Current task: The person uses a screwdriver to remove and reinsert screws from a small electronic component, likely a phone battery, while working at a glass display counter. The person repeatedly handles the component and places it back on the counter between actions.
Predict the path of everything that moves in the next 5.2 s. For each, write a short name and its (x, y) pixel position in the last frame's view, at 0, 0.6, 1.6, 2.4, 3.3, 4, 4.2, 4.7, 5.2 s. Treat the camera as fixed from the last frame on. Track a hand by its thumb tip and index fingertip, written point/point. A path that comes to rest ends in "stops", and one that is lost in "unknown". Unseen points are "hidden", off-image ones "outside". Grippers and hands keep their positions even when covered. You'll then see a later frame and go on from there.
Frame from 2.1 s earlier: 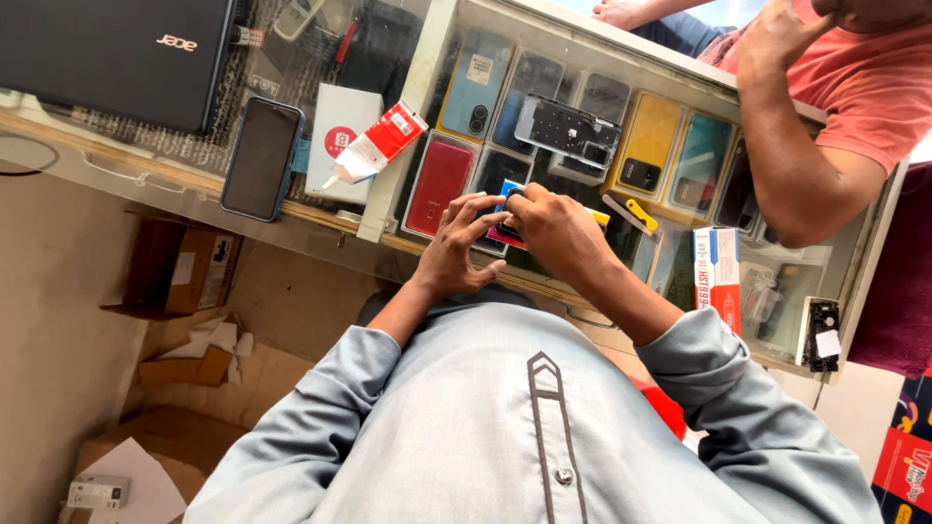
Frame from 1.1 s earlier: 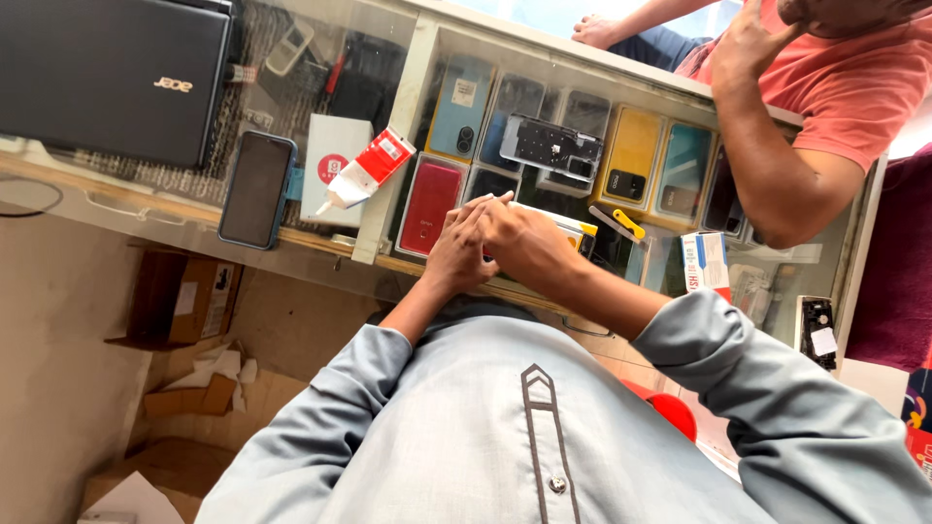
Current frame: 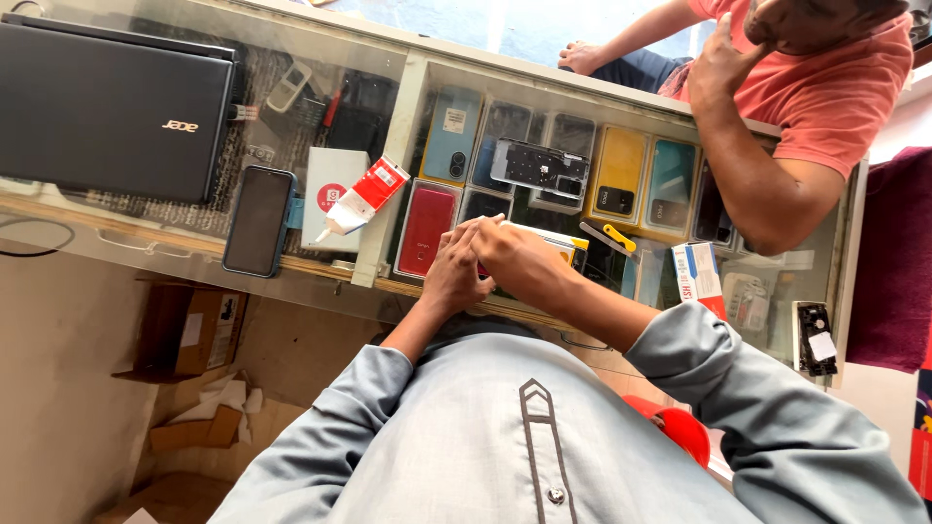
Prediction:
green-handled precision screwdriver: hidden hidden (572, 177) (585, 217) (615, 234) (609, 242) (600, 246) (601, 249) (610, 254)
left hand: (496, 278)/(498, 218) (495, 278)/(492, 224) (507, 283)/(489, 212) (519, 191)/(540, 195) (551, 208)/(545, 206) (536, 199)/(534, 198) (543, 209)/(545, 214) (539, 222)/(543, 226) (545, 232)/(550, 238)
right hand: (496, 256)/(493, 242) (492, 255)/(491, 245) (568, 179)/(574, 169) (596, 220)/(590, 214) (618, 235)/(617, 229) (609, 245)/(610, 236) (600, 248)/(599, 238) (591, 250)/(590, 244) (608, 249)/(623, 240)

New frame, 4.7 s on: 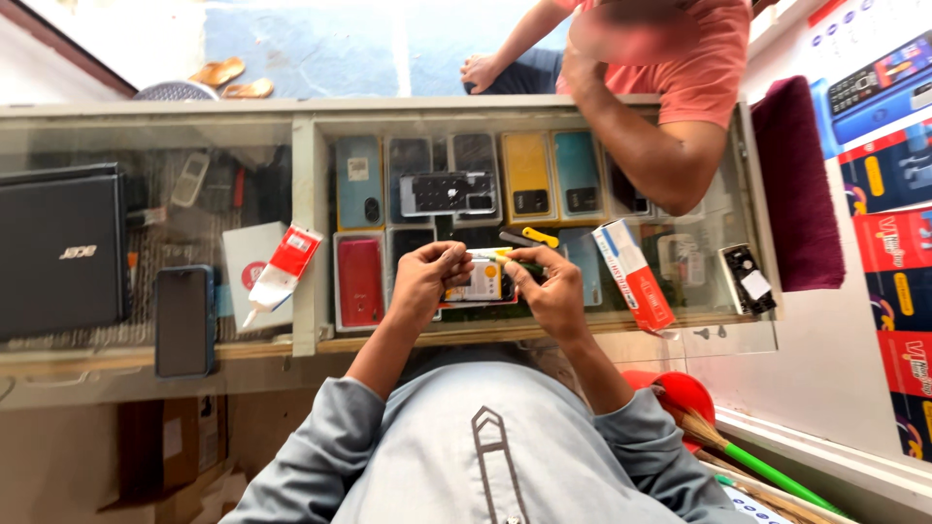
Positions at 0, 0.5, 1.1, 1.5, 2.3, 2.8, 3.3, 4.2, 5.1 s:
green-handled precision screwdriver: (517, 258) (525, 262) (543, 262) (562, 254) (541, 254) (537, 251) (537, 247) (541, 252) (572, 253)
left hand: (457, 247)/(464, 249) (464, 256)/(473, 259) (479, 264)/(491, 267) (509, 347)/(503, 329) outside (534, 440)/(531, 412) (504, 287)/(505, 260) (512, 272)/(510, 270) (522, 269)/(507, 270)
right hand: (508, 262)/(507, 256) (521, 258)/(533, 245) (537, 258)/(551, 242) (554, 251)/(570, 235) (531, 254)/(541, 231) (527, 256)/(535, 233) (525, 252)/(536, 231) (528, 255)/(540, 234) (561, 248)/(575, 234)

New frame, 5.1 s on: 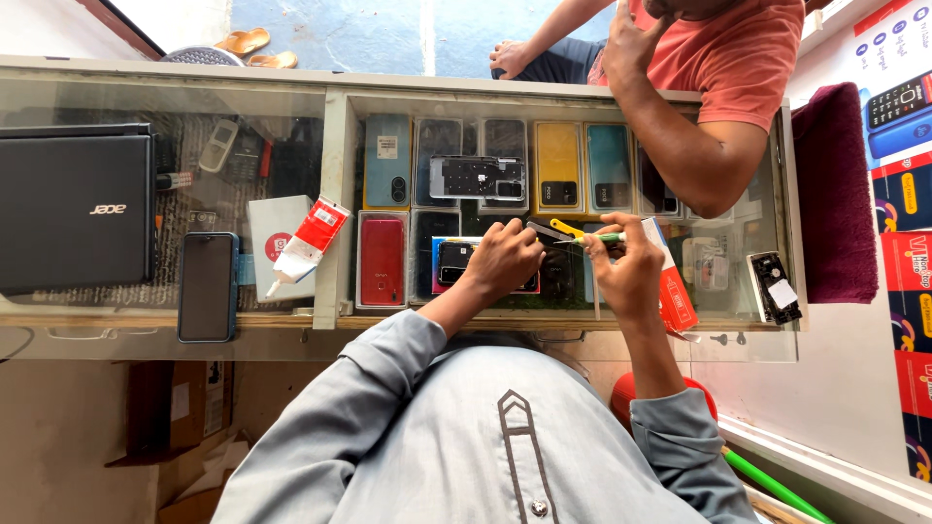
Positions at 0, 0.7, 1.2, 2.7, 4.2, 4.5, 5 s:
left hand: (542, 253)/(526, 254) (536, 244)/(533, 243) (529, 264)/(537, 239) (532, 232)/(547, 241) (533, 240)/(542, 244) (533, 242)/(541, 250) (538, 248)/(547, 256)
right hand: (586, 234)/(602, 219) (585, 238)/(602, 224) (571, 238)/(585, 223) (605, 232)/(618, 224) (591, 234)/(604, 231) (588, 234)/(601, 226) (593, 232)/(624, 209)

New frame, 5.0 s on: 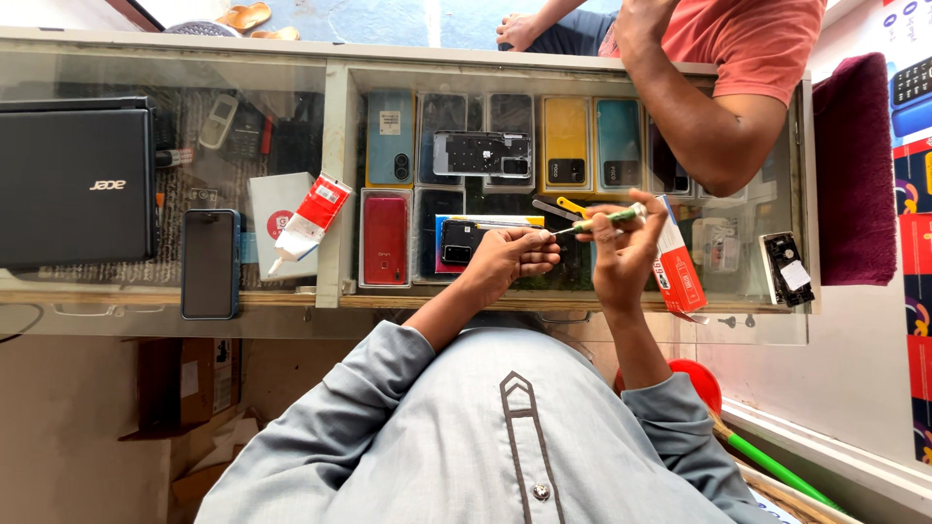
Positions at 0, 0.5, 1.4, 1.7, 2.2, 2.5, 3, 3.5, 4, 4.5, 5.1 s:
green-handled precision screwdriver: (600, 221) (596, 214) (564, 217) (560, 215) (541, 222) (535, 219) (537, 218) (539, 221) (538, 221) (539, 224) (590, 230)
left hand: (541, 231)/(551, 239) (537, 226)/(545, 234) (532, 281)/(541, 201) (532, 282)/(542, 205) (534, 280)/(537, 209) (533, 282)/(533, 221) (532, 282)/(534, 215) (531, 284)/(537, 211) (530, 283)/(535, 215) (531, 283)/(536, 211) (496, 181)/(497, 181)
right hand: (597, 214)/(629, 190) (585, 212)/(627, 180) (553, 222)/(575, 190) (548, 220)/(568, 189) (538, 223)/(547, 215) (541, 221)/(544, 217) (537, 219)/(550, 215) (538, 226)/(557, 218) (539, 220)/(557, 219) (544, 227)/(550, 219) (582, 230)/(590, 220)

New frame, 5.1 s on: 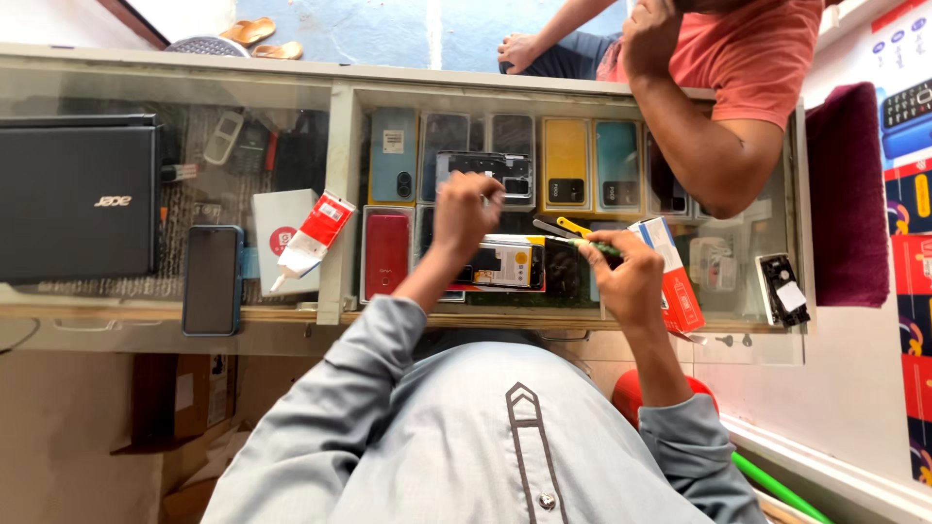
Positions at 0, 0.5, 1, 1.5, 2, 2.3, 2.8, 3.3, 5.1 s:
green-handled precision screwdriver: (590, 245) (577, 252) (576, 251) (570, 230) (563, 239) (564, 240) (564, 248) (576, 247) (597, 254)
left hand: (497, 195)/(498, 194) (498, 172)/(496, 171) (497, 167)/(492, 169) (514, 204)/(514, 197) (499, 212)/(500, 207) (500, 212)/(500, 209) (504, 223)/(504, 217) (496, 222)/(492, 204) unknown
right hand: (582, 245)/(590, 235) (571, 253)/(577, 242) (568, 253)/(573, 241) (563, 231)/(572, 220) (555, 241)/(562, 229) (556, 243)/(563, 231) (556, 247)/(562, 238) (572, 246)/(574, 238) (593, 251)/(605, 248)

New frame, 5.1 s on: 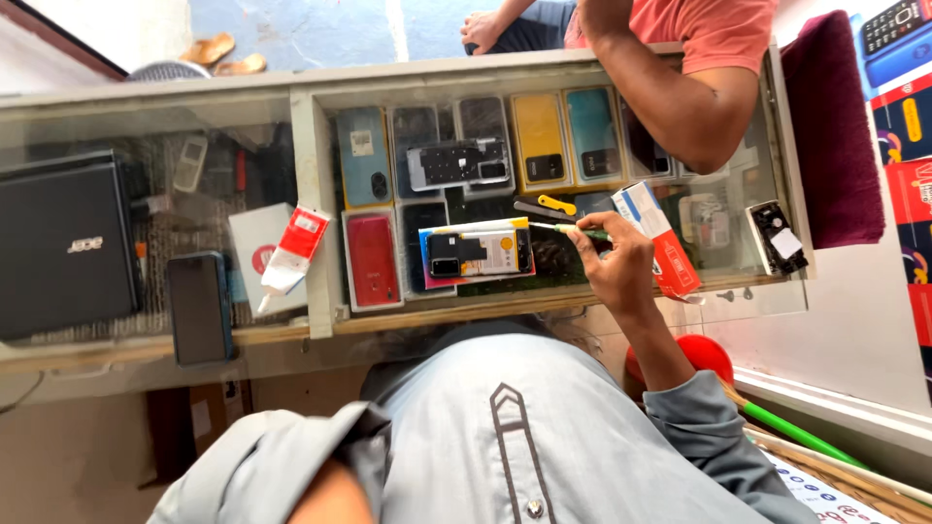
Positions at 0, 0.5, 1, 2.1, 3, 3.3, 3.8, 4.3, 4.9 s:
green-handled precision screwdriver: (578, 231) (578, 230) (580, 229) (541, 236) (522, 216) (535, 200) hidden hidden hidden
right hand: (574, 230)/(585, 225) (572, 230)/(583, 225) (570, 229)/(583, 224) (532, 238)/(540, 231) (517, 237)/(531, 227) (514, 238)/(527, 227) (519, 239)/(529, 235) (534, 239)/(533, 237) (532, 241)/(533, 239)

